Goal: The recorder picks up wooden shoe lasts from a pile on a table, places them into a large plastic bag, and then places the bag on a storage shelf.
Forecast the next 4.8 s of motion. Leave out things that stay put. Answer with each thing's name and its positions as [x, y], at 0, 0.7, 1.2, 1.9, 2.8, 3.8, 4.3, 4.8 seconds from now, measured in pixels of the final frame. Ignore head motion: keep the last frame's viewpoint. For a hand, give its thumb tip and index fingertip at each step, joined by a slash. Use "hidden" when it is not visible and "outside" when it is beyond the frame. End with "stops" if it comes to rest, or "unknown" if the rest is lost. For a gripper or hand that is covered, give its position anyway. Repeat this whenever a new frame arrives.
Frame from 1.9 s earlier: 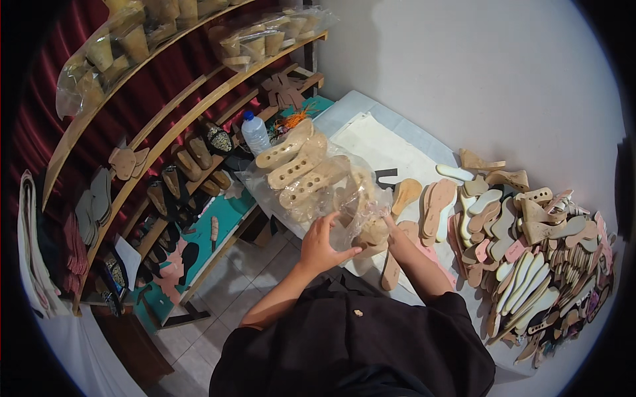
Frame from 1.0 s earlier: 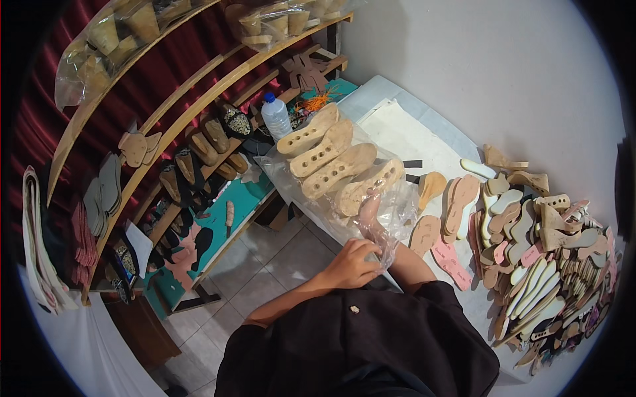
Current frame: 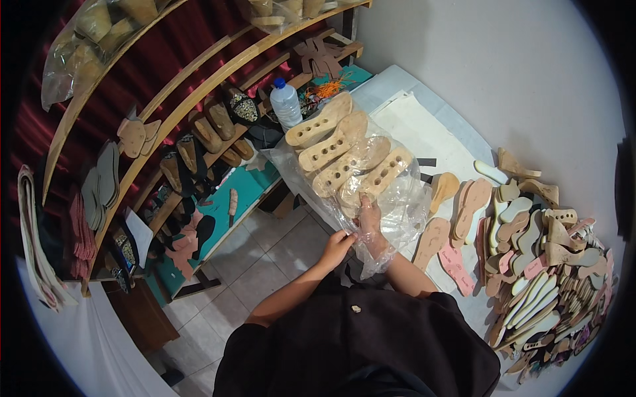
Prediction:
tan wooden shoe last: [442, 192] [442, 192] [442, 192] [438, 185] [467, 212] [454, 253] [480, 217] [480, 214]
speckled wooden shoe last: [564, 253] [564, 253] [564, 253] [564, 253] [563, 254] [516, 289] [526, 304] [528, 318]
left hand: [354, 234]/[357, 236] [357, 221]/[353, 207] [496, 182]/[504, 153] [434, 196]/[433, 171] [464, 211]/[464, 210] [458, 256]/[459, 241] [494, 215]/[495, 190] [545, 225]/[540, 206]
right hand: [362, 195]/[360, 194] [389, 224]/[378, 216] [476, 255]/[488, 237] [504, 281]/[509, 274] [557, 244]/[559, 260] [500, 292]/[499, 280] [509, 306]/[509, 293] [508, 323]/[510, 311]

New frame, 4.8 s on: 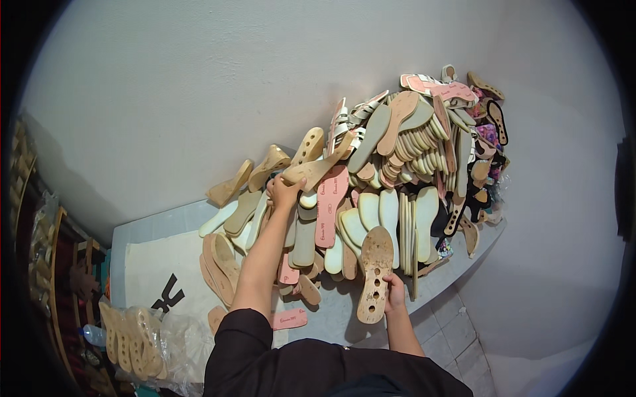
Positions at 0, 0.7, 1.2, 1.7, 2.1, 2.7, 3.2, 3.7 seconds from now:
speckled wooden shoe last: [375, 275] [366, 271] [324, 290] [276, 334] [267, 329] [273, 336] [279, 332] [289, 334]
wooden wedge last with holes: [316, 169] [297, 260] [270, 342] [246, 359] [263, 351] hidden hidden hidden
left hand: [303, 183]/[282, 177] [280, 277]/[267, 266] [261, 352]/[252, 342] [252, 347]/[239, 325] [253, 347]/[246, 349] [259, 349]/[239, 341] [262, 342]/[252, 334] [272, 342]/[254, 329]
right hand: [385, 277]/[374, 268] [370, 272]/[366, 263] [326, 294]/[316, 276] [291, 348]/[262, 317] [283, 338]/[261, 311] [300, 342]/[285, 322] [285, 335]/[278, 325] [296, 336]/[279, 328]

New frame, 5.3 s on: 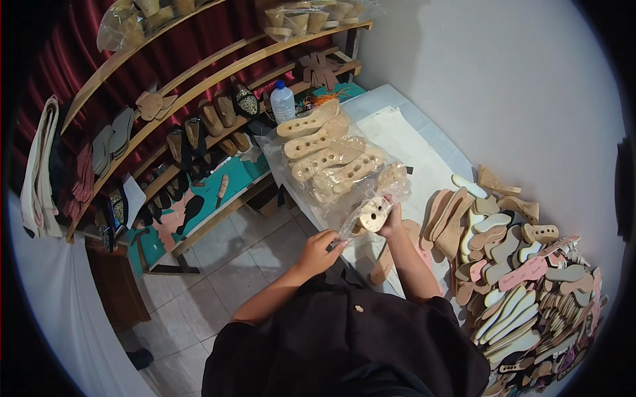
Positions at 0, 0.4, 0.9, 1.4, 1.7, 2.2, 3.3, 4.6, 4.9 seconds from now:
speckled wooden shoe last: [382, 202] [359, 194] [360, 194] [358, 190] [360, 191] stops
left hand: [346, 246]/[341, 240] [341, 261]/[337, 255] [342, 273]/[340, 261] [353, 229]/[362, 211] [347, 227]/[357, 211] [343, 226]/[352, 213] [328, 244]/[345, 237] [343, 235]/[350, 224] [348, 245]/[359, 223]
right hand: [387, 195]/[371, 195] [365, 189]/[353, 186] [364, 188]/[352, 184] [364, 190]/[354, 189] [379, 212]/[369, 213] [400, 218]/[401, 211] [356, 226]/[357, 206] [349, 247]/[349, 236] [357, 234]/[352, 234]

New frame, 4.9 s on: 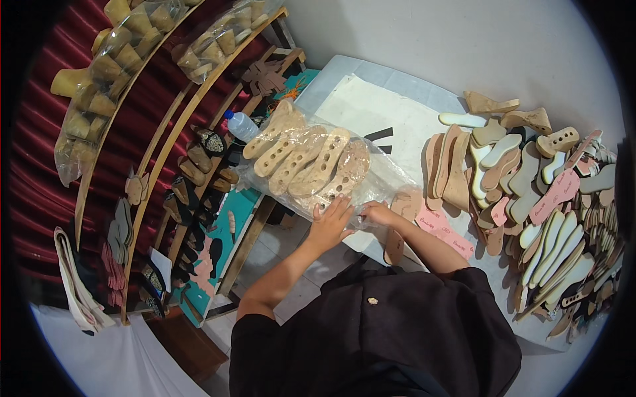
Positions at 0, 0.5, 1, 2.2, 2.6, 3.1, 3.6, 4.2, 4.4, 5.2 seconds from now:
clear plastic bag of wooden lasts: [318, 164] [318, 166] [307, 161] stops
left hand: [353, 234]/[354, 210] [342, 217]/[345, 213] [346, 217]/[346, 212] [346, 214]/[348, 211] [344, 213]/[346, 210] [346, 214]/[348, 210] [345, 214]/[348, 210] [352, 212]/[355, 203] [349, 205]/[350, 198] [349, 202]/[348, 197]
right hand: [361, 218]/[358, 219] [384, 195]/[396, 173] [362, 223]/[355, 217] [369, 216]/[366, 207] [377, 228]/[376, 219] [362, 213]/[357, 200] [362, 220]/[365, 200] [362, 199]/[359, 197] [359, 198]/[358, 195] [361, 195]/[369, 186]

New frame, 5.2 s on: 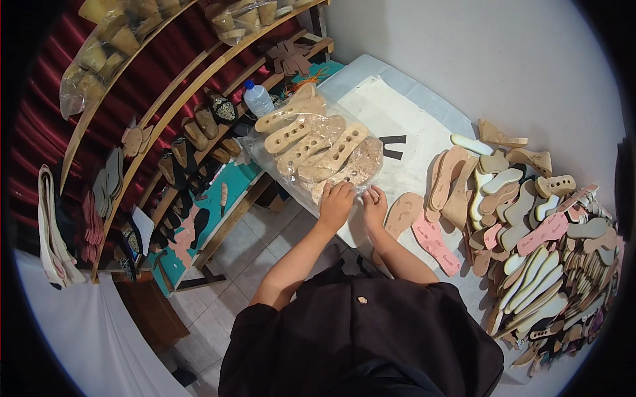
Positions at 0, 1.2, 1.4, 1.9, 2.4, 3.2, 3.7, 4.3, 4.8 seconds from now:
clear plastic bag of wooden lasts: [317, 146] [319, 146] [319, 151] [323, 156] [323, 157] [321, 157] [314, 155] stops
pale wooden shoe lasts with holes: [338, 154] [338, 154] [341, 159] [346, 164] [346, 165] [344, 163] [337, 155] stops
speckled wooden shoe last: [357, 168] [354, 171] [356, 179] [360, 182] [361, 181] [361, 180] [357, 166] stops
left hand: [352, 198]/[352, 193] [275, 123]/[269, 114] [282, 104]/[282, 112] [294, 114]/[306, 126] [287, 117]/[299, 127] [281, 121]/[292, 130] [270, 132]/[281, 139] [268, 132]/[279, 141] [263, 142]/[274, 148]
right hand: [363, 194]/[372, 186] [346, 183]/[369, 181] [351, 189]/[370, 185] [350, 183]/[370, 188] [358, 184]/[370, 188] [382, 188]/[374, 192] [388, 171]/[380, 175] [373, 175]/[368, 177] [382, 168]/[375, 172]

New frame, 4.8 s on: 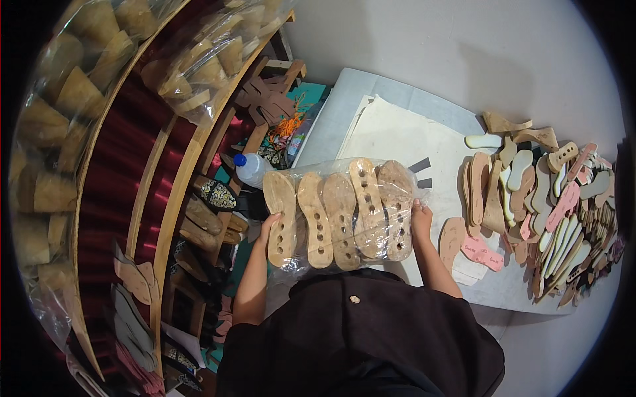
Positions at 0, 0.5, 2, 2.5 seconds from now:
clear plastic bag of wooden lasts: [340, 215] [347, 199] [153, 194] [163, 194]
pale wooden shoe lasts with holes: [369, 206] [386, 174] hidden hidden
speckled wooden shoe last: [397, 210] [419, 174] [173, 110] hidden
left hand: [277, 214]/[290, 214] [270, 209]/[291, 208] [98, 232]/[108, 217] [113, 235]/[124, 220]
right hand: [415, 200]/[407, 205] [433, 159]/[427, 168] [160, 102]/[164, 92] [163, 109]/[172, 103]

